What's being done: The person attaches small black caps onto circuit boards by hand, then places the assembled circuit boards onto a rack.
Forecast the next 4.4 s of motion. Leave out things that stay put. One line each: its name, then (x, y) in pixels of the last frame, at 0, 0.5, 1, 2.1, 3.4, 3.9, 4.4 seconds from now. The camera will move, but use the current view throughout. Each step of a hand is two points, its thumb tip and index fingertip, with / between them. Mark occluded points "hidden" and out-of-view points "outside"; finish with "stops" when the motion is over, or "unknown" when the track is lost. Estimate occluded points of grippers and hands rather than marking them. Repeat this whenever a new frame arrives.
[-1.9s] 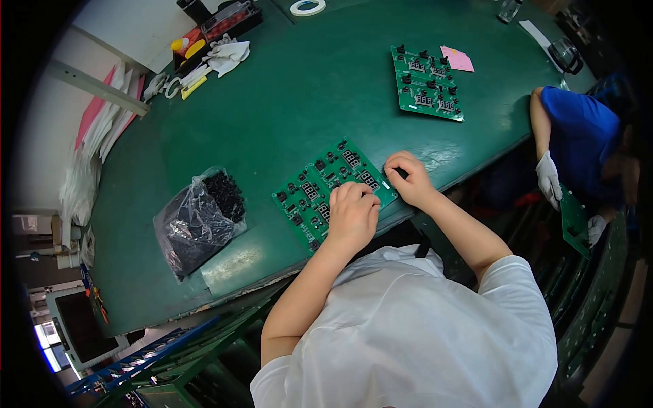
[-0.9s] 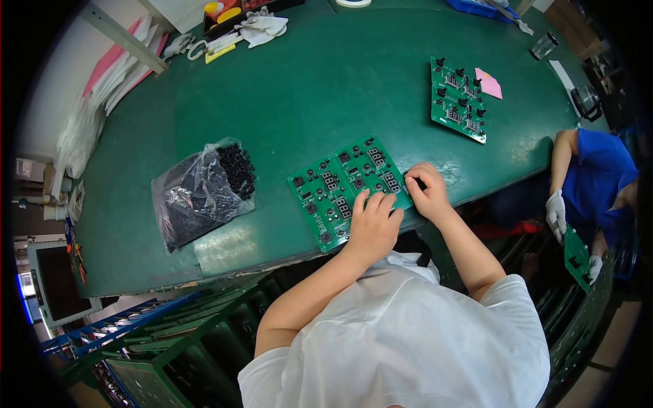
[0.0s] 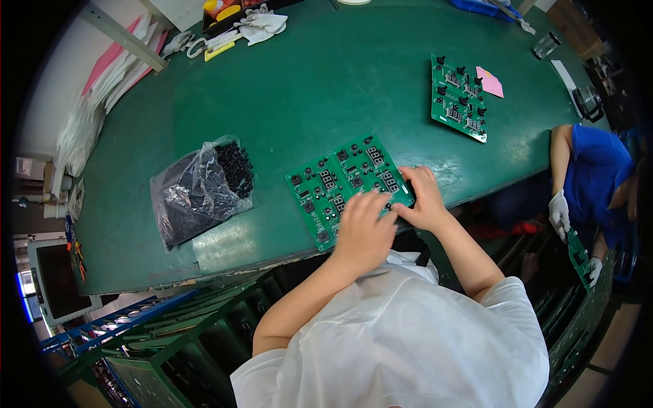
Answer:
green circuit board with digit displays: (348, 191) (348, 192) (348, 192) (348, 191) (149, 182) (105, 372) (129, 372)
green circuit board with digit displays: (458, 99) (458, 99) (458, 99) (458, 99) (404, 99) (356, 128) hidden
left hand: (382, 221)/(387, 207) (298, 211)/(293, 220) (304, 205)/(296, 221) (313, 205)/(300, 216) (110, 258)/(120, 267) (120, 407)/(128, 406) (139, 392)/(140, 388)
right hand: (393, 206)/(401, 170) (389, 159)/(386, 137) (372, 158)/(371, 137) (481, 116)/(483, 114) (421, 96)/(423, 95) (376, 123)/(381, 124) unknown

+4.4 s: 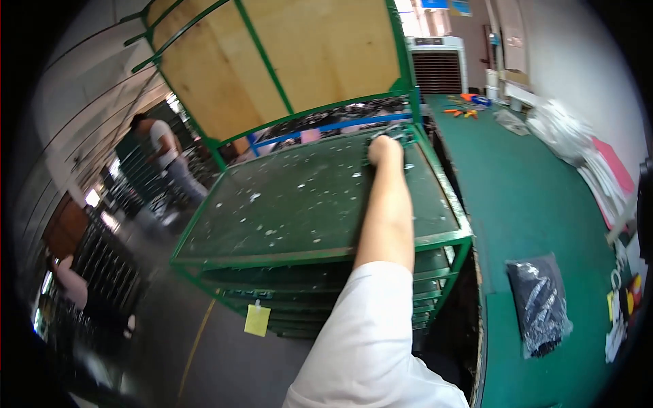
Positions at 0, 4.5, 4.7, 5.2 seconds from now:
green circuit board with digit displays: (394, 141) hidden (448, 168) hidden
left hand: (381, 144)/(381, 147) (463, 146)/(457, 140) (534, 248)/(536, 237) (499, 372)/(498, 368)

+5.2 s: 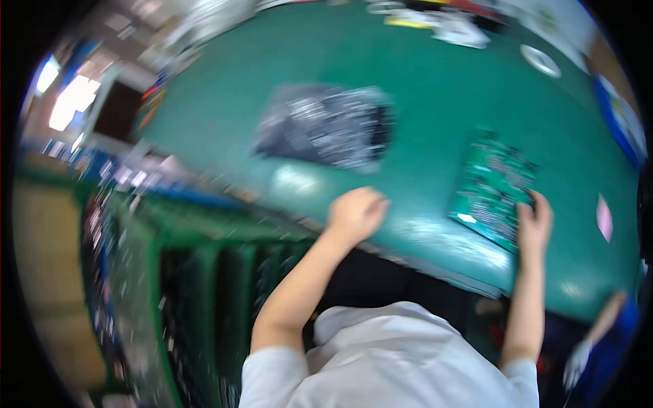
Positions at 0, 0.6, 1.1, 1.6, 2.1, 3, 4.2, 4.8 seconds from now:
green circuit board with digit displays: (495, 190) (468, 191) (457, 203) (463, 207) (480, 209) (460, 231) stops
left hand: (387, 206)/(381, 206) (390, 146)/(391, 141) (389, 134)/(389, 132) (401, 154)/(397, 150) (397, 182)/(394, 177) (389, 177)/(388, 172) (429, 212)/(429, 210) (412, 178)/(412, 177)
right hand: (526, 207)/(534, 194) (494, 215)/(512, 199) (493, 214)/(507, 191) (465, 147)/(470, 138) (442, 237)/(423, 210) (427, 168)/(436, 166) (452, 170)/(452, 171) (448, 218)/(449, 217)

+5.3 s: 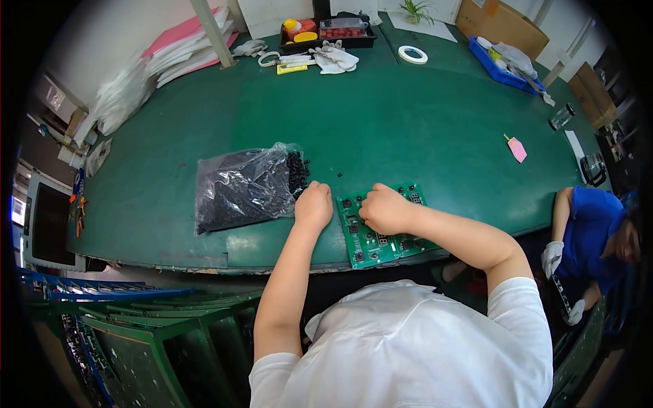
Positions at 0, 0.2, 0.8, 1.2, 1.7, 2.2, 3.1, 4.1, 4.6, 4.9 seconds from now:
left hand: (328, 195)/(326, 192) (331, 194)/(330, 192) (358, 202)/(353, 201) (356, 205)/(354, 203) (320, 177)/(319, 177) (312, 181)/(308, 178) (384, 219)/(382, 218) (294, 177)/(293, 177) (304, 195)/(302, 195) (305, 198)/(303, 199)
right hand: (370, 219)/(373, 218) (345, 178)/(344, 176) (349, 179)/(349, 177) (359, 175)/(356, 175) (366, 201)/(366, 201) (361, 190)/(361, 192) (383, 178)/(382, 179) (376, 191)/(377, 192) (347, 178)/(347, 179) (309, 172)/(308, 170)

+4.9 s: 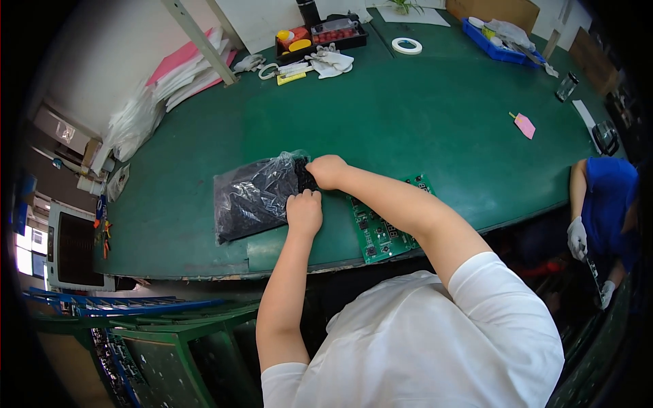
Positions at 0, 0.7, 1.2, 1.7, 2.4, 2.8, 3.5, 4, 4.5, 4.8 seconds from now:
left hand: (314, 202)/(313, 202) (306, 194)/(304, 192) (353, 192)/(353, 189) (384, 204)/(382, 205) (399, 219)/(388, 207) (384, 211)/(379, 197) (350, 219)/(350, 216) (365, 228)/(373, 215) (311, 205)/(315, 195) (306, 199)/(305, 198)
right hand: (316, 176)/(315, 175) (388, 197)/(388, 196) (387, 199)/(387, 199) (415, 177)/(413, 176) (330, 171)/(328, 170) (339, 162)/(337, 162) (402, 199)/(400, 196) (396, 212)/(394, 209) (385, 237)/(385, 234) (386, 235)/(386, 232)

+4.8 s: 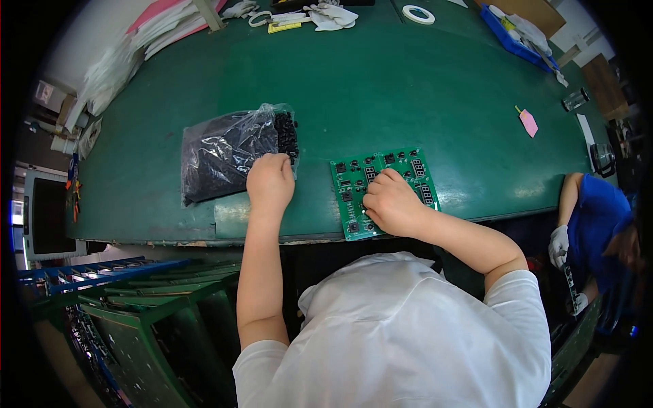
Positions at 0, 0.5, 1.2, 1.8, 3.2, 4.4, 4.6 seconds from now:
left hand: (286, 161)/(285, 159) (292, 169)/(289, 171) (357, 212)/(356, 208) (359, 211)/(359, 209) (357, 210)/(353, 210) (354, 158)/(355, 154) (392, 165)/(391, 162)
right hand: (372, 211)/(373, 208) (352, 190)/(359, 190) (296, 126)/(295, 124) (390, 184)/(388, 180) (373, 238)/(379, 234) (393, 221)/(397, 221) (416, 204)/(420, 203)

